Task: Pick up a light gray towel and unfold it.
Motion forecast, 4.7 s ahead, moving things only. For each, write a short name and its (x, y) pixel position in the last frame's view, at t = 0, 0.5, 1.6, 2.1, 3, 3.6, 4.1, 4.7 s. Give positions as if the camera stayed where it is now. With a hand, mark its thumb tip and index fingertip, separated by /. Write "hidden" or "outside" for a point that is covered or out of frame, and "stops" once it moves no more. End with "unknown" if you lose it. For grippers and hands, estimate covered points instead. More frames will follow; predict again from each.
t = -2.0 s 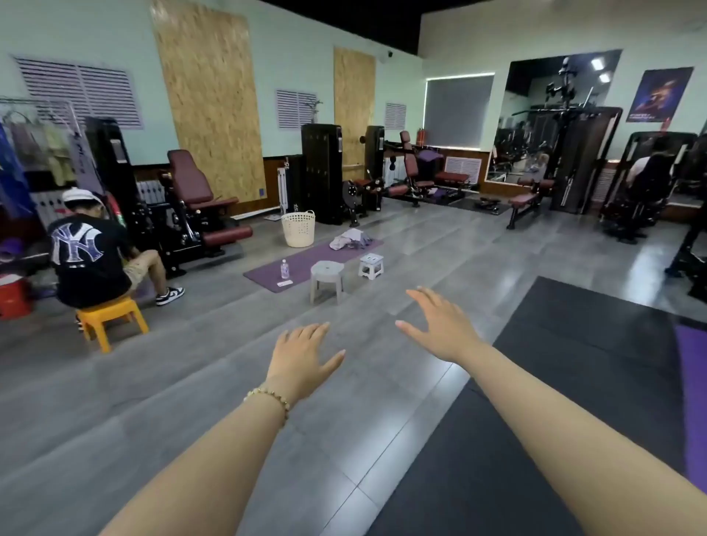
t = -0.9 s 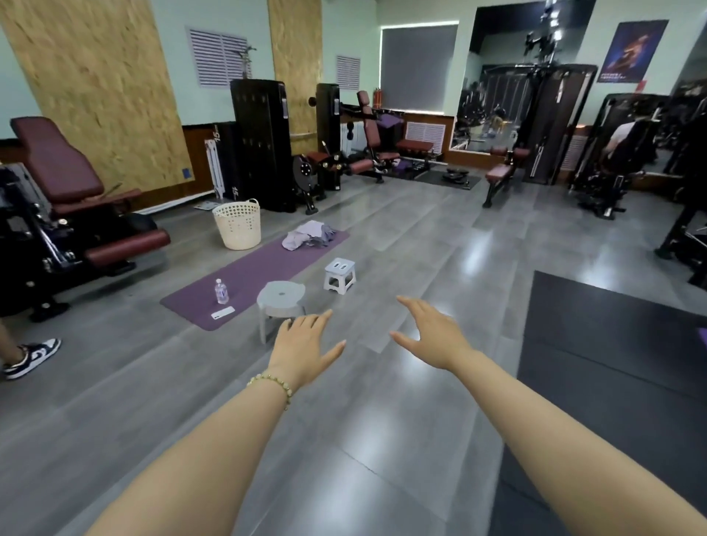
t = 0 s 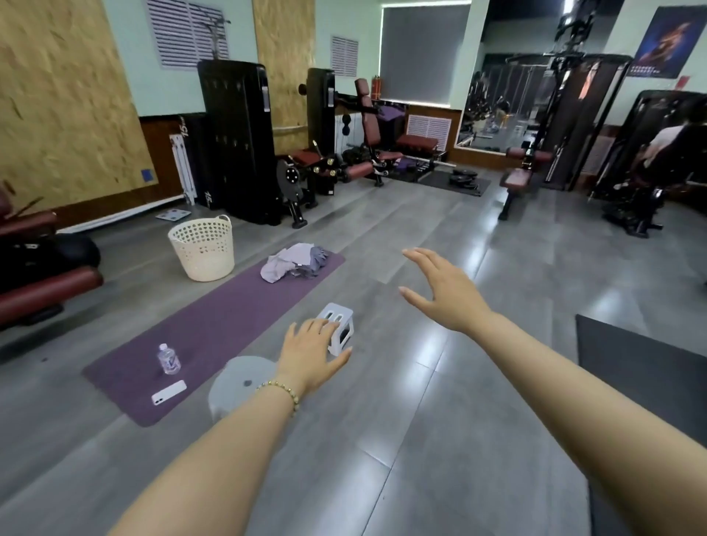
light gray towel: (289, 260) (289, 260) (289, 260) (289, 260) (288, 259) (288, 266) (284, 249) (272, 239)
left hand: (350, 347)/(337, 318) (357, 230)/(344, 223) (313, 178)/(304, 180) (282, 175)/(275, 179) (282, 236)/(280, 243) (284, 249)/(280, 256) (277, 226)/(275, 238) (266, 205)/(267, 209)
right hand: (401, 286)/(404, 250) (386, 207)/(387, 189) (327, 180)/(326, 173) (296, 179)/(298, 179) (288, 239)/(289, 245) (287, 252)/(289, 254) (281, 226)/(282, 231) (272, 209)/(269, 214)

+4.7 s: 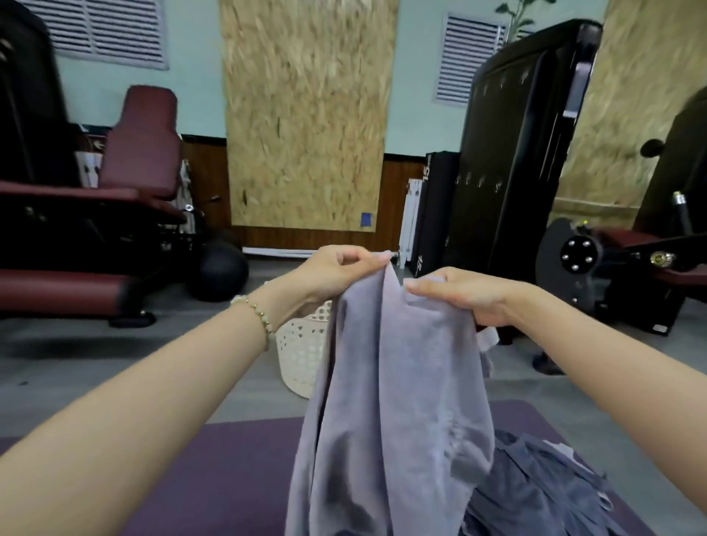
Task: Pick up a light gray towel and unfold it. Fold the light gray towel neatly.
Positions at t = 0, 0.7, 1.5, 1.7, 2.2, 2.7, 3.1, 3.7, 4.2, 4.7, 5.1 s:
light gray towel: (392, 409) (282, 431) (288, 460) (286, 504) outside outside outside outside outside outside (306, 524)
left hand: (390, 261)/(385, 278) (205, 318)/(206, 342) (229, 459)/(210, 474) (246, 500)/(222, 514) (286, 475)/(279, 469) (361, 458)/(349, 443) (372, 450)/(356, 461) (393, 448)/(389, 447) (328, 467)/(319, 456) (184, 493)/(169, 509) (198, 496)/(201, 505)
right hand: (398, 283)/(393, 308) (341, 291)/(348, 307) (345, 408)/(348, 440) (344, 458)/(349, 493) (369, 471)/(372, 487) (375, 516)/outside outside outside (399, 513)/(402, 505) (261, 481)/(264, 487) (218, 470)/(213, 493)

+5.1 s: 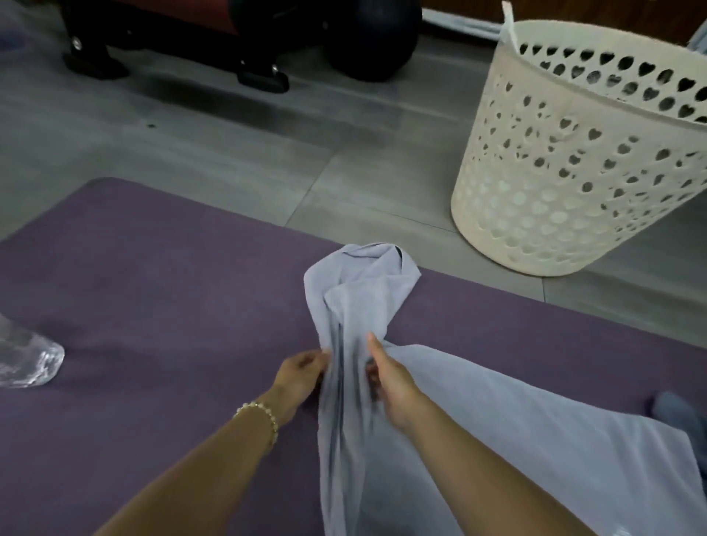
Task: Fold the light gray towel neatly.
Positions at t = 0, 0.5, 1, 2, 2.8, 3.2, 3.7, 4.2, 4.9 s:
light gray towel: (442, 409) (434, 435) (478, 475) (361, 440) (299, 395) (282, 387) (282, 377) (270, 389) (327, 428)
left hand: (328, 351)/(330, 361) (297, 329)/(335, 366) (339, 350)/(351, 374) (170, 345)/(189, 379) (54, 392)/(60, 399) (70, 382)/(100, 387) (53, 436)/(36, 460) (51, 417)/(29, 404) (428, 422)/(423, 395)
right hand: (362, 335)/(350, 359) (379, 320)/(369, 334) (428, 390)/(421, 407) (208, 348)/(213, 395) (229, 299)/(254, 281) (196, 287)/(209, 295) (212, 277)/(234, 279) (210, 284)/(221, 265) (527, 447)/(530, 415)

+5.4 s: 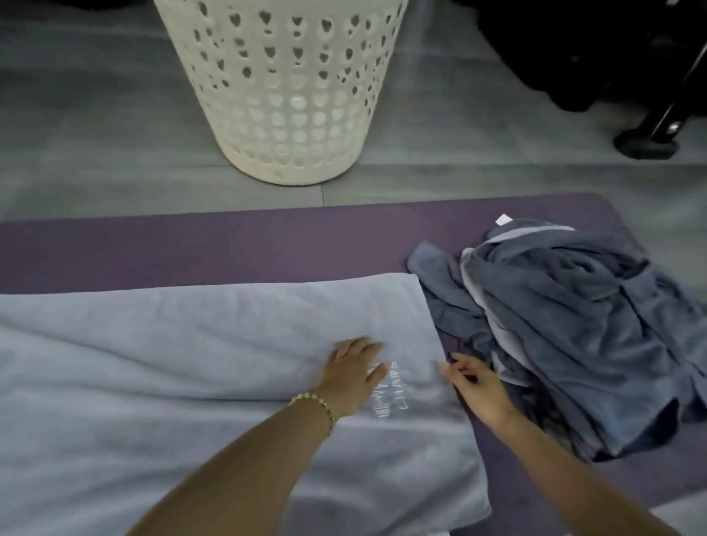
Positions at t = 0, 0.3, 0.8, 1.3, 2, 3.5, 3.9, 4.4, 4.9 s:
light gray towel: (237, 398) (255, 397) (199, 408) (27, 426) (4, 438) (239, 393) (224, 399) (210, 400) (149, 400)
left hand: (385, 361)/(382, 338) (410, 342)/(423, 358) (351, 320)/(364, 338) (117, 336)/(145, 351) outside (220, 370)/(222, 345) (177, 388)/(160, 379) (134, 377)/(148, 360) (13, 374)/(35, 374)
right hand: (442, 370)/(448, 362) (443, 340)/(416, 352) (384, 316)/(397, 288) (204, 267)/(204, 282) (95, 325)/(143, 294) (354, 322)/(380, 312) (191, 320)/(212, 299) (175, 327)/(194, 313) (98, 285)/(112, 282)

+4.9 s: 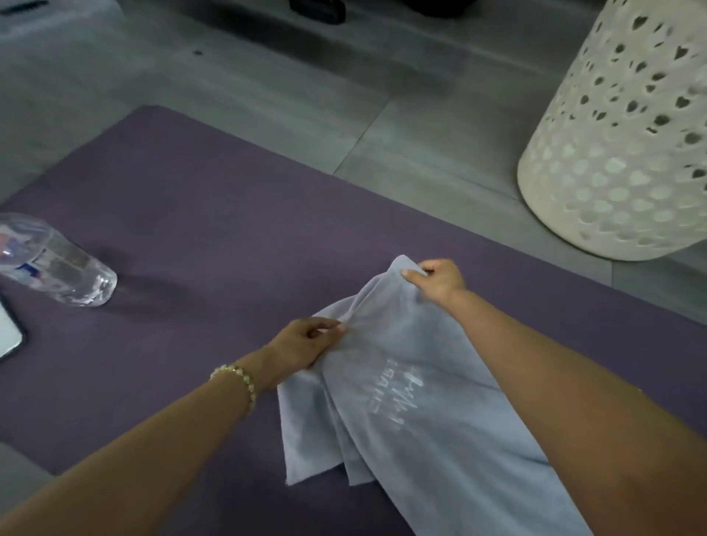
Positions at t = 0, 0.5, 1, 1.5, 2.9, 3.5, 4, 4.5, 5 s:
light gray towel: (425, 409) (444, 423) (452, 435) (450, 440) (453, 411) hidden hidden hidden hidden
left hand: (347, 324)/(351, 329) (345, 397)/(342, 403) (328, 433)/(333, 433) (306, 448)/(299, 441) (332, 363)/(316, 379) unknown
right hand: (402, 271)/(426, 279) (369, 313)/(380, 295) (376, 308)/(373, 305) (373, 310)/(374, 305) (416, 259)/(429, 282) unknown

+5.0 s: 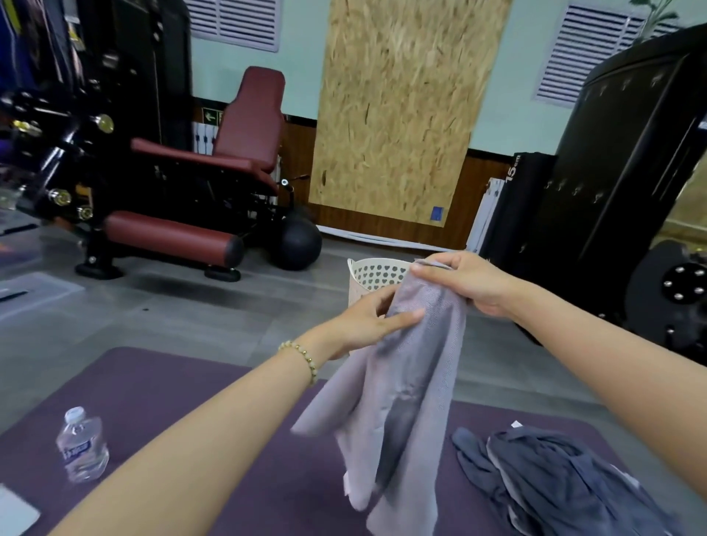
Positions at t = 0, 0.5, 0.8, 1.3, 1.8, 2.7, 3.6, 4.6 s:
light gray towel: (398, 392) (380, 402) (402, 381) (386, 421) (334, 469) (368, 468) (344, 379) (360, 390)
left hand: (420, 313)/(424, 294) (375, 382)/(372, 375) (362, 418)/(352, 410) (336, 395)/(339, 392) (346, 388)/(347, 386) (374, 348)/(387, 352) (225, 228)/(232, 257) (241, 220)/(231, 262)
right hand: (408, 268)/(405, 276) (399, 244)/(400, 252) (414, 218)/(412, 231) (428, 275)/(429, 278) (342, 401)/(347, 382) (385, 345)/(395, 351) (475, 355)/(452, 333) (513, 308)/(482, 316)

